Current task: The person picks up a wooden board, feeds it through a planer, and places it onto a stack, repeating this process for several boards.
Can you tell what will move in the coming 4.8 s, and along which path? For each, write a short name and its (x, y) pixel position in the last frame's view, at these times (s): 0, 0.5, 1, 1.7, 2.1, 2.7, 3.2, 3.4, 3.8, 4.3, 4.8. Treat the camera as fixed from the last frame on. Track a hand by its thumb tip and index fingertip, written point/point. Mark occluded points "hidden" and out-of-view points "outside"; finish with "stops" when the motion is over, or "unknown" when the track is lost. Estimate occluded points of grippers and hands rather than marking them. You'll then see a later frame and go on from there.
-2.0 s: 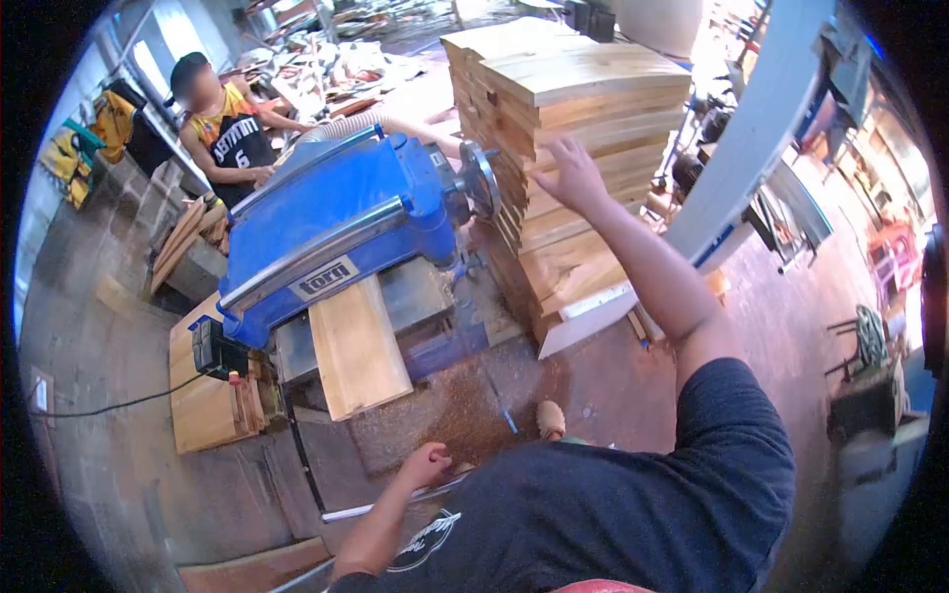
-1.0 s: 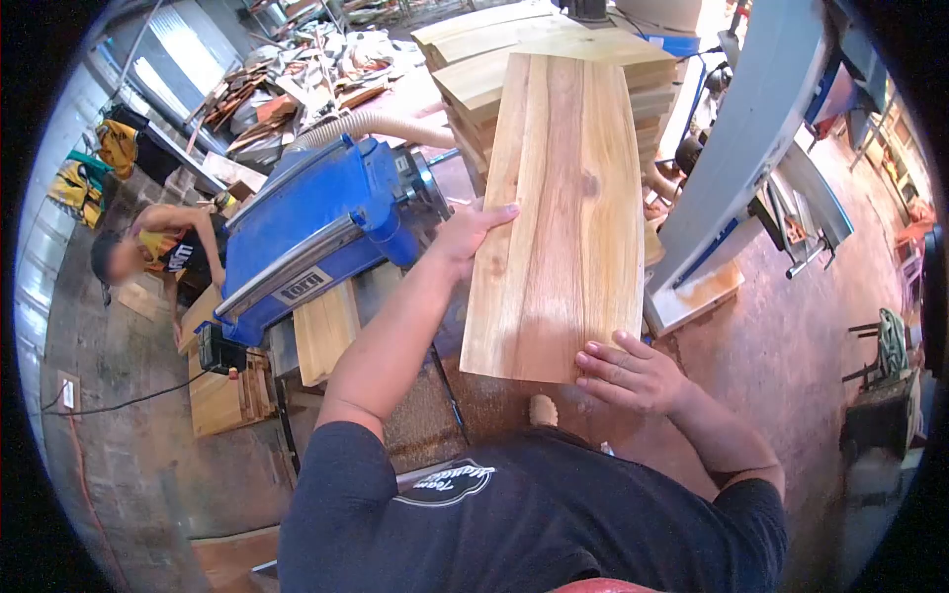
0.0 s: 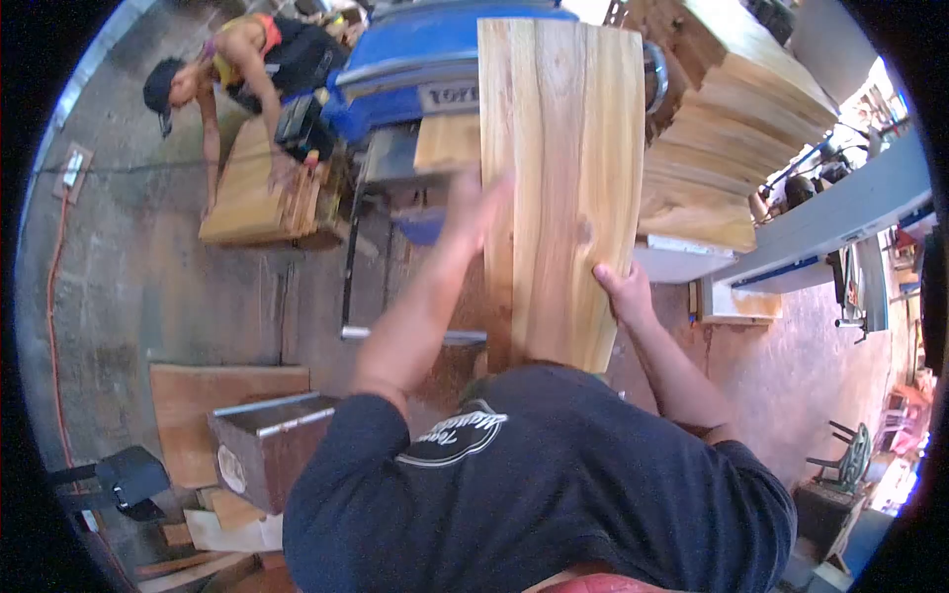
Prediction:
wooden board with dark streaks and a knot: (559, 193) (481, 250) (501, 261) (437, 250) (447, 252) (442, 247) (443, 215) (441, 216) (443, 242) (402, 242) (457, 259)
left hand: (514, 174)/(505, 163) (449, 302)/(445, 286) (470, 346)/(450, 313) (402, 254)/(415, 254) (418, 276)/(416, 280) (416, 291)/(410, 293) (416, 264)/(412, 266) (418, 278)/(411, 275) (415, 306)/(417, 307) (406, 347)/(395, 321) (424, 331)/(415, 306)
right hand: (599, 265)/(599, 250) (520, 278)/(526, 273) (533, 276)/(543, 277) (455, 319)/(467, 284) (479, 321)/(508, 288) (484, 313)/(488, 298) (478, 287)/(479, 286) (477, 287)/(477, 286) (479, 336)/(487, 327) (437, 283)/(416, 277) (492, 289)/(491, 276)

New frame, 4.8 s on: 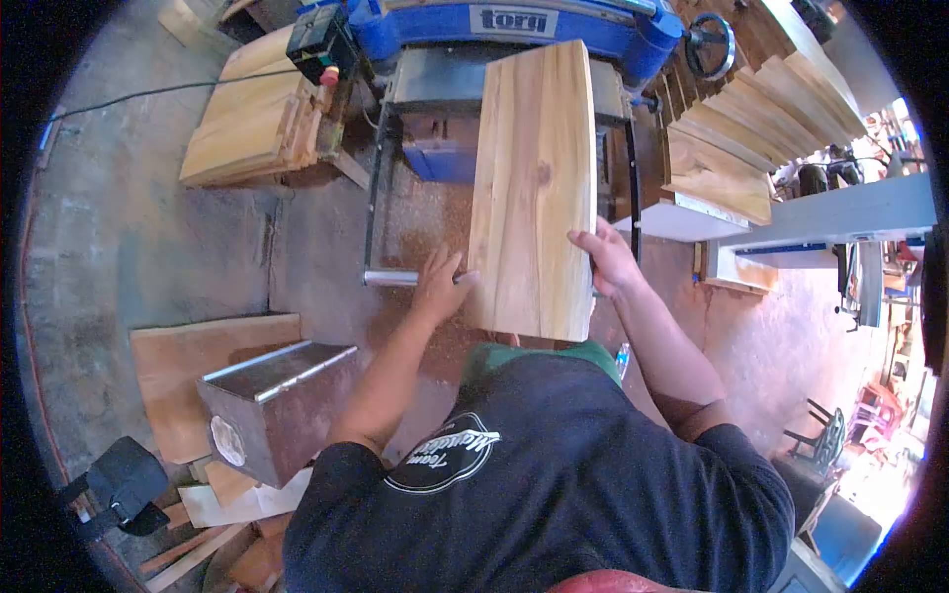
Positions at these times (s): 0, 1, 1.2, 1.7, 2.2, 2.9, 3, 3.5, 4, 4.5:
wooden board with dark streaks and a knot: (534, 196) (492, 152) (490, 128) (490, 113) (498, 102) (489, 73) stops
pale wooden board with a dark knot: hidden hidden hidden hidden (843, 69) (868, 105) (885, 127) (862, 190) (822, 181) (602, 170)
left hand: (470, 276)/(459, 247) (448, 182)/(441, 187) (460, 186)/(422, 172) (456, 155)/(425, 154) (464, 129)/(429, 126) (607, 197)/(589, 181) (663, 152)/(640, 136) (803, 161)/(786, 151) (732, 208)/(715, 179) (517, 196)/(517, 182)
right hand: (572, 233)/(566, 219) (535, 222)/(525, 227) (534, 188)/(524, 196) (522, 157)/(524, 170) (691, 111)/(715, 99) (798, 69)/(800, 65) (813, 108)/(815, 99) (770, 290)/(797, 256) (781, 195)/(767, 188) (618, 203)/(619, 179)

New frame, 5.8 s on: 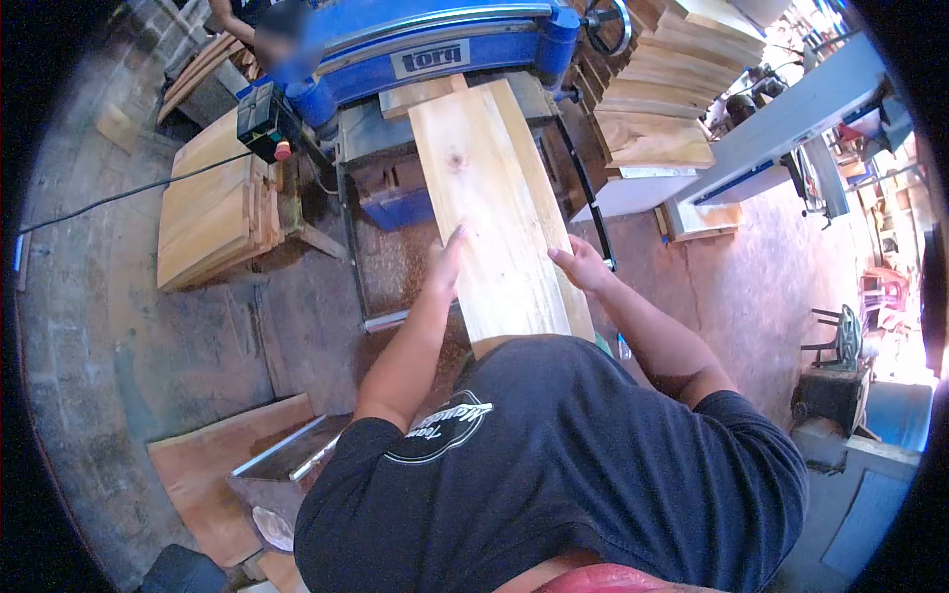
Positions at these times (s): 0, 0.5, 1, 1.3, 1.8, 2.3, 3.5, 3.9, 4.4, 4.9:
pale wooden board with a dark knot: (497, 215) (523, 203) (428, 210) (436, 219) (462, 187) (457, 155) (438, 144) (469, 116) (449, 96) (449, 96)
pale wooden board with small knots: (701, 8) (701, 8) (701, 8) (701, 8) (701, 8) (701, 8) (701, 10) (699, 26) (658, 147) (622, 141)
left hand: (464, 228)/(467, 229) (486, 204)/(481, 201) (407, 213)/(404, 205) (414, 240)/(412, 232) (449, 256)/(442, 254) (446, 225)/(448, 238) (425, 186)/(409, 201) (519, 130)/(497, 118) (670, 108)/(659, 113) (638, 134)/(618, 117)
right hand: (548, 249)/(545, 244) (559, 222)/(561, 217) (468, 302)/(461, 259) (490, 262)/(495, 259) (518, 215)/(517, 230) (503, 169)/(503, 188) (703, 13)/(687, 22) (725, 49)/(715, 50) (699, 244)/(690, 229) (676, 179)/(660, 179)

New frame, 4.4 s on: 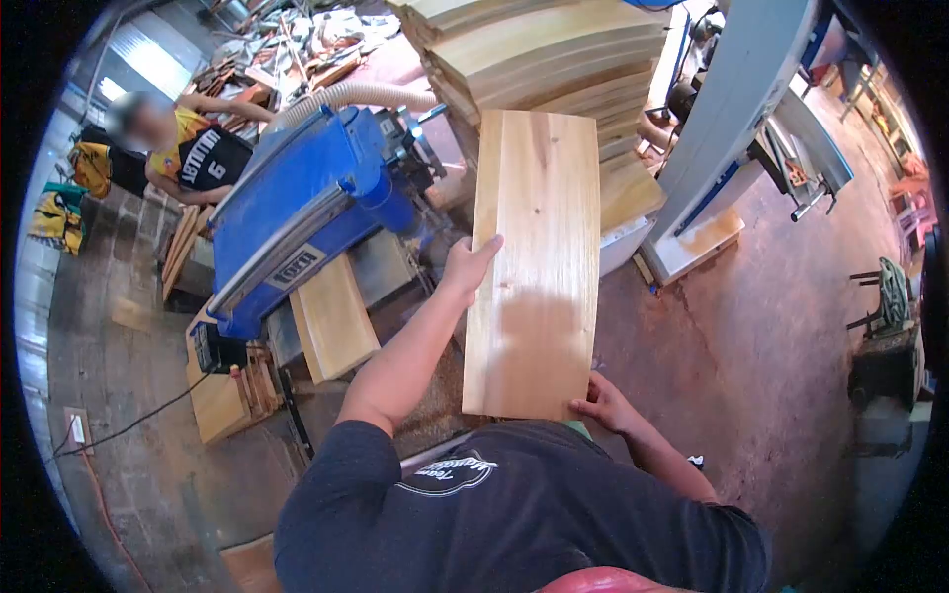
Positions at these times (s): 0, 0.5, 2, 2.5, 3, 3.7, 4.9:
pale wooden board with small knots: (534, 264) (432, 327) (356, 435) (351, 421) (295, 446) (316, 439) (328, 356)
left hand: (500, 239)/(499, 242) (412, 349)/(401, 324) (353, 429)/(356, 424) (373, 454)/(351, 434) (306, 436)/(329, 426) (309, 457)/(312, 445) (321, 404)/(327, 403)
right hand: (572, 402)/(568, 379) (511, 348)/(505, 342) (399, 422)/(411, 424) (400, 411)/(407, 413) (319, 477)/(317, 456) (353, 457)/(351, 427) (354, 362)/(369, 362)

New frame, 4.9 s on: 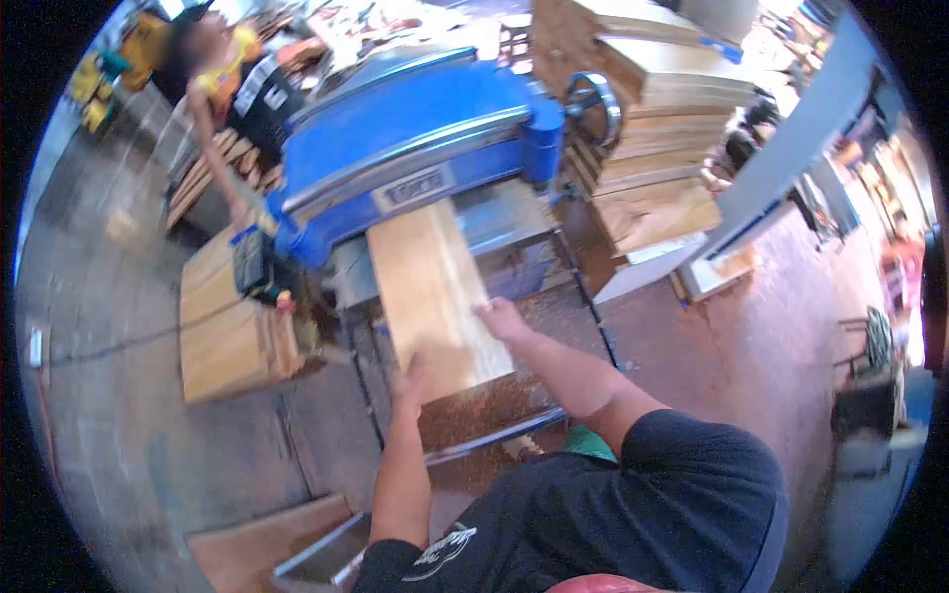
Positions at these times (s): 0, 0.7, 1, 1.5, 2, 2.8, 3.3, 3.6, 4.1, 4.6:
pale wooden board with small knots: (436, 296) (425, 286) (427, 268) (424, 261) (415, 241) stops
yellowish straight-grained wooden board: (675, 62) (675, 62) (680, 59) (685, 58) (697, 80) (687, 234) (581, 306) (509, 362) (477, 370) (464, 343)
left hand: (419, 353)/(413, 356) (411, 330)/(387, 340) (495, 321)/(446, 306) (500, 289)/(456, 278) (608, 232)/(590, 214) (687, 245)/(668, 237) (562, 367)/(543, 348) (485, 409)/(472, 405) (452, 409)/(442, 403) (448, 408)/(436, 403)
right hand: (473, 307)/(482, 311) (644, 97)/(655, 89) (630, 73)/(640, 58) (654, 77)/(653, 77) (704, 97)/(690, 101) (712, 275)/(695, 279) (629, 326)/(613, 332) (551, 376)/(552, 379) (511, 372)/(512, 378) (494, 336)/(499, 345)

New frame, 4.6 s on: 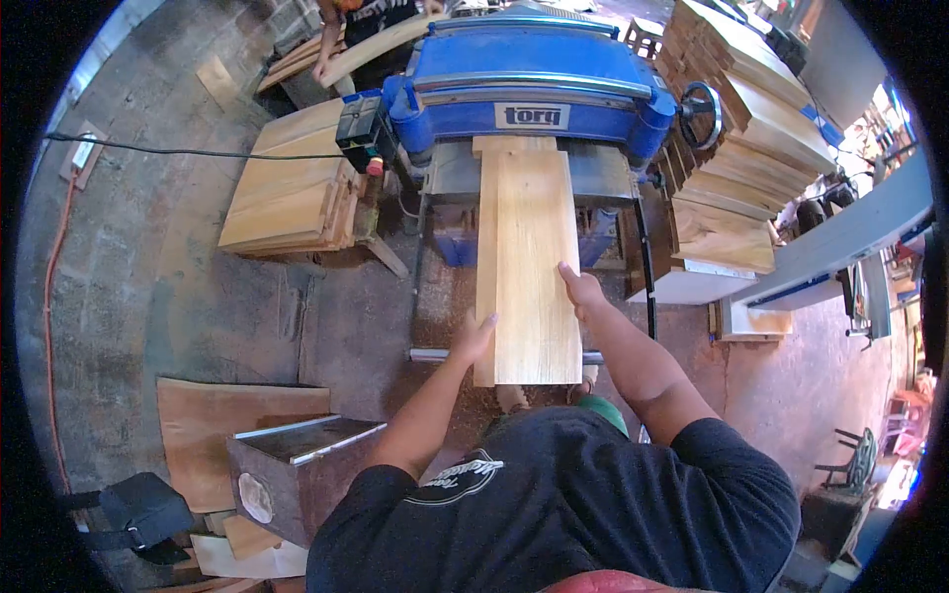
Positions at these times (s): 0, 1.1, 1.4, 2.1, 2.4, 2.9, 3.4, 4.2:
yellowish straight-grained wooden board: (528, 264) (524, 232) (524, 223) (521, 208) (521, 204) (530, 199) (536, 190) (550, 171)
left hand: (493, 315)/(481, 310) (493, 311)/(487, 306) (496, 297)/(489, 296) (497, 269)/(492, 274) (498, 260)/(493, 265) (497, 241)/(476, 246) (491, 221)/(464, 231) (573, 234)/(529, 206)
right hand: (561, 263)/(559, 277) (565, 270)/(559, 289) (564, 259)/(557, 275) (565, 260)/(556, 276) (563, 249)/(560, 267) (575, 286)/(579, 293) (684, 291)/(681, 296) (727, 185)/(724, 187)

